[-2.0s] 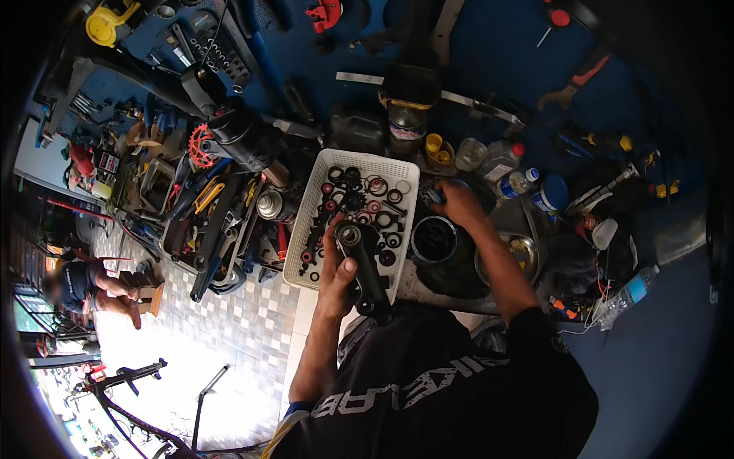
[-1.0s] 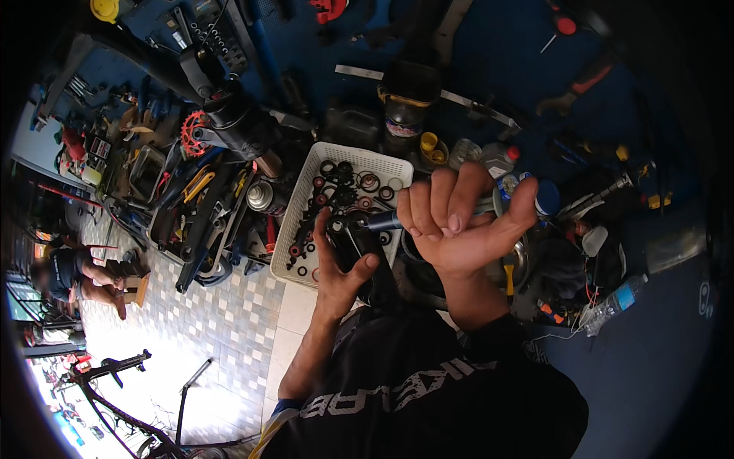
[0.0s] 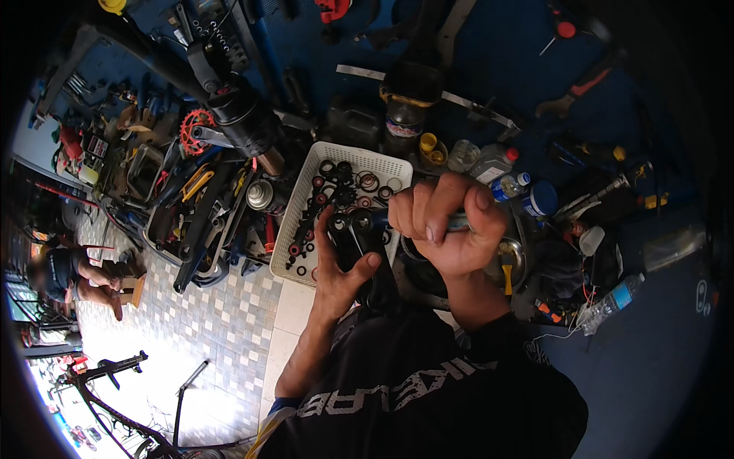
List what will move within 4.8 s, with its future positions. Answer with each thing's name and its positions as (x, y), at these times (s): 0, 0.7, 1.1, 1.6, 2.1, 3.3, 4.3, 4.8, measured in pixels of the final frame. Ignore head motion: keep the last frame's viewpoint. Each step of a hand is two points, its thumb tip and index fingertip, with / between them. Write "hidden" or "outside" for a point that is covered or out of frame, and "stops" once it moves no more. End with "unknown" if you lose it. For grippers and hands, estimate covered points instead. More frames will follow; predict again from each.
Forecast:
blue grease syringe: (436, 221) (428, 223) (426, 215) (506, 196) (468, 230) (447, 224) (442, 224) (422, 231)
left hand: (376, 259)/(334, 208) (368, 256)/(334, 206) (367, 260)/(341, 212) (349, 244)/(356, 242) (366, 253)/(369, 238) (369, 250)/(366, 243) (360, 252)/(362, 247) (360, 254)/(364, 248)
right hand: (488, 190)/(439, 235) (470, 189)/(427, 237) (461, 182)/(421, 227) (609, 214)/(553, 232) (554, 222)/(492, 255) (519, 216)/(431, 195) (511, 214)/(412, 178) (484, 218)/(382, 187)

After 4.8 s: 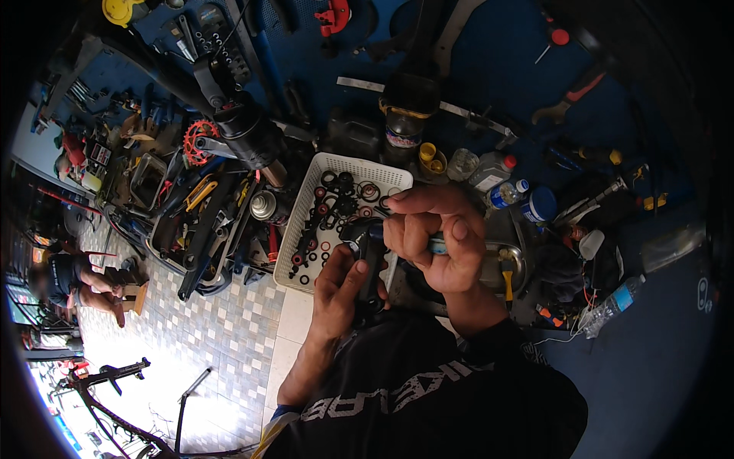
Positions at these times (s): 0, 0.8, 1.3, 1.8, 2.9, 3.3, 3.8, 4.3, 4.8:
black bicycle suspension rocker link: (369, 262) (348, 258) (317, 270) (277, 286) (291, 285) (297, 283) (268, 293) (276, 287) (305, 277)
blue grease syringe: (420, 240) (471, 209) (450, 182) (427, 203) hidden hidden (418, 210) stops
small red bearing seal ring: hidden hidden hidden hidden hidden hidden (342, 203) (349, 197) (303, 252)
left hand: (362, 263)/(365, 257) (336, 252)/(348, 243) (305, 266)/(316, 257) (256, 292)/(270, 281) (288, 289)/(283, 278) (295, 284)/(290, 273) (258, 289)/(255, 279) (269, 281)/(266, 275) (302, 275)/(295, 265)
right hand: (478, 227)/(381, 199) (540, 197)/(488, 136) (449, 197)/(445, 171) (432, 208)/(431, 191) (332, 245)/(327, 239) (330, 242)/(323, 233) (344, 208)/(344, 203) (355, 198)/(355, 190) (313, 253)/(310, 246)

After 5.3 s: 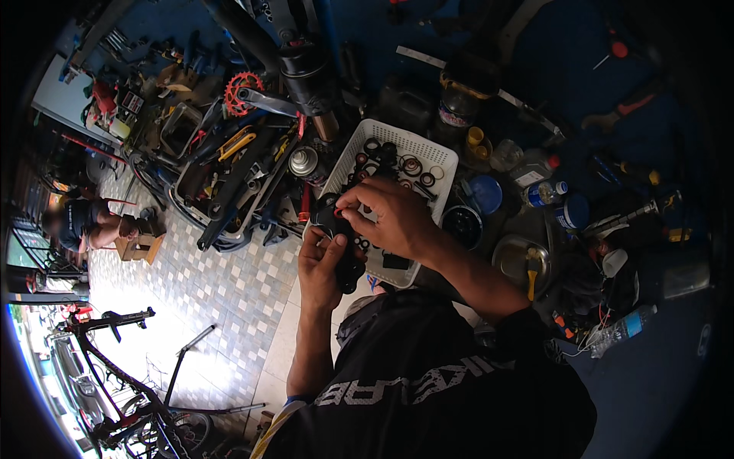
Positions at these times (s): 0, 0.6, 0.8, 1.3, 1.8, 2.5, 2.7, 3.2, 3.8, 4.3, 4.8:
black bicycle suspension rocker link: (341, 239) (339, 238) (339, 238) (333, 230) (342, 230) (327, 221) (327, 220) (342, 227) (345, 226) (350, 225) (350, 212)
small red bearing seal ring: (338, 212) hidden hidden hidden (338, 196) (339, 195) (339, 195) (340, 194) (347, 193) stops
left hand: (340, 236)/(335, 229) (340, 236)/(335, 229) (341, 237)/(334, 233) (342, 234)/(331, 240) (339, 219)/(340, 214) (357, 229)/(337, 232) (357, 229)/(337, 224) (343, 220)/(342, 214) (350, 221)/(345, 213) (355, 223)/(346, 214) (358, 238)/(343, 236)
right hand: (346, 214)/(346, 203) (345, 220)/(344, 210) (348, 222)/(347, 210) (346, 220)/(349, 214) (371, 186)/(367, 172) (356, 204)/(347, 195) (357, 206)/(346, 196) (357, 199)/(343, 184) (347, 198)/(344, 185) (367, 198)/(354, 186) (376, 219)/(346, 175)

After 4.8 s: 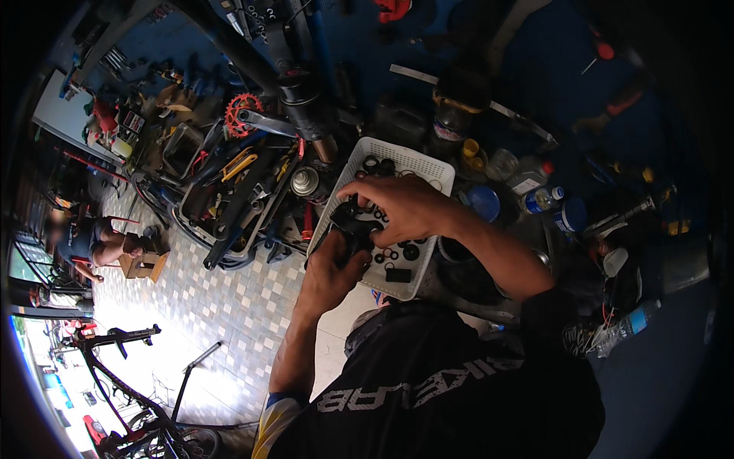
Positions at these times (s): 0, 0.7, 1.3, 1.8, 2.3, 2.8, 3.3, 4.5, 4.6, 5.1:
black bicycle suspension rocker link: (351, 229) (351, 242) (322, 248) (293, 277) (287, 291) (304, 284) (297, 280) (338, 278) (341, 274) (354, 265)
small red bearing seal ring: hidden hidden hidden hidden hidden hidden hidden hidden (414, 174) (392, 185)
left hand: (360, 255)/(346, 253) (344, 234)/(352, 230) (314, 260)/(294, 256) (260, 265)/(278, 256) (272, 283)/(290, 265) (284, 271)/(311, 254) (261, 286)/(314, 249) (308, 276)/(349, 254) (311, 270)/(351, 252) (328, 259)/(356, 242)
right hand: (376, 236)/(346, 194) (410, 202)/(401, 189) (443, 185)/(441, 180) (401, 200)/(405, 197) (390, 180)/(386, 176) (371, 201)/(347, 197) (403, 213)/(395, 205) (412, 180)/(412, 177) (412, 174)/(414, 172) (400, 188)/(399, 180)

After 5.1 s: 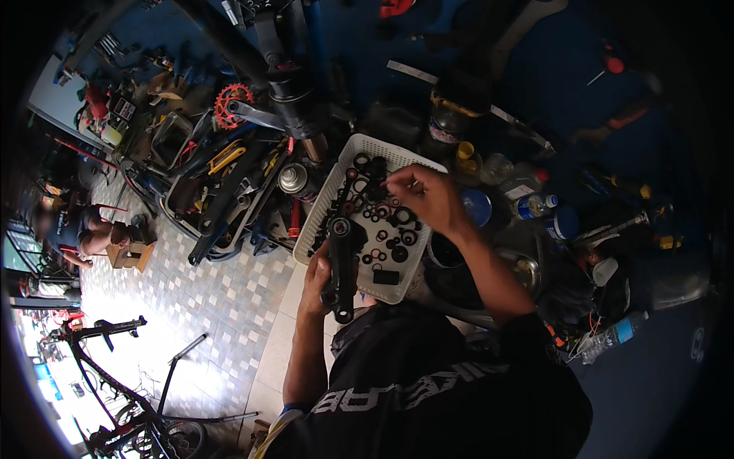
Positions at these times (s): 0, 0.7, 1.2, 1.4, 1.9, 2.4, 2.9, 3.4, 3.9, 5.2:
black bicycle suspension rocker link: (342, 266) (345, 268) (340, 265) (340, 265) (336, 262) (334, 262) (329, 248) (323, 247) (331, 261) (338, 247)
small red bearing seal ring: (384, 186) (346, 230) (343, 231) (342, 232) (334, 228) (327, 224) (295, 225) (289, 231) hidden hidden
left hand: (316, 261)/(345, 242) (328, 262)/(330, 237) (322, 266)/(325, 236) (326, 269)/(324, 232) (337, 278)/(321, 230) (314, 270)/(327, 231) (342, 271)/(321, 229) (349, 275)/(315, 235) (329, 287)/(330, 236) (357, 279)/(321, 236)
right hand: (393, 189)/(392, 181) (369, 248)/(356, 236) (366, 240)/(355, 229) (357, 242)/(352, 232) (352, 245)/(351, 236) (372, 220)/(357, 204) (373, 276)/(343, 235) (374, 279)/(342, 237) (380, 261)/(338, 236) (389, 289)/(361, 254)

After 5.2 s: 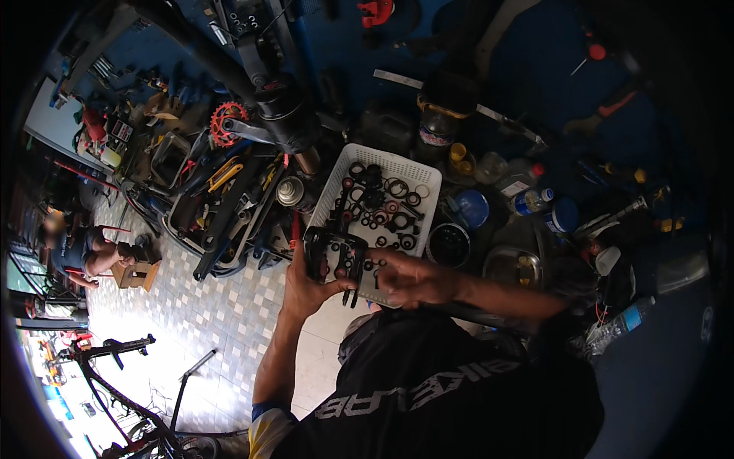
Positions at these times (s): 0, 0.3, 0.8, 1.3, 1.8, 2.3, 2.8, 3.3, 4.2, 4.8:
black bicycle suspension rocker link: (337, 255) (344, 262) (340, 258) (347, 268) (348, 267) (357, 249) (338, 243) (340, 236) stops
left hand: (358, 285)/(320, 245) (354, 294)/(328, 251) (355, 297)/(323, 246) (363, 301)/(330, 251) (363, 304)/(330, 252) (366, 277)/(338, 236) (352, 255)/(348, 234) (365, 257)/(352, 233) (357, 256)/(348, 229) (359, 254)/(343, 230)
right hand: (388, 293)/(359, 260) (392, 303)/(368, 259) (389, 303)/(364, 275) (394, 306)/(371, 280) (393, 310)/(372, 276) (406, 280)/(381, 250) (432, 230)/(419, 206) (396, 245)/(368, 226) (393, 258)/(367, 238) (397, 262)/(365, 232)

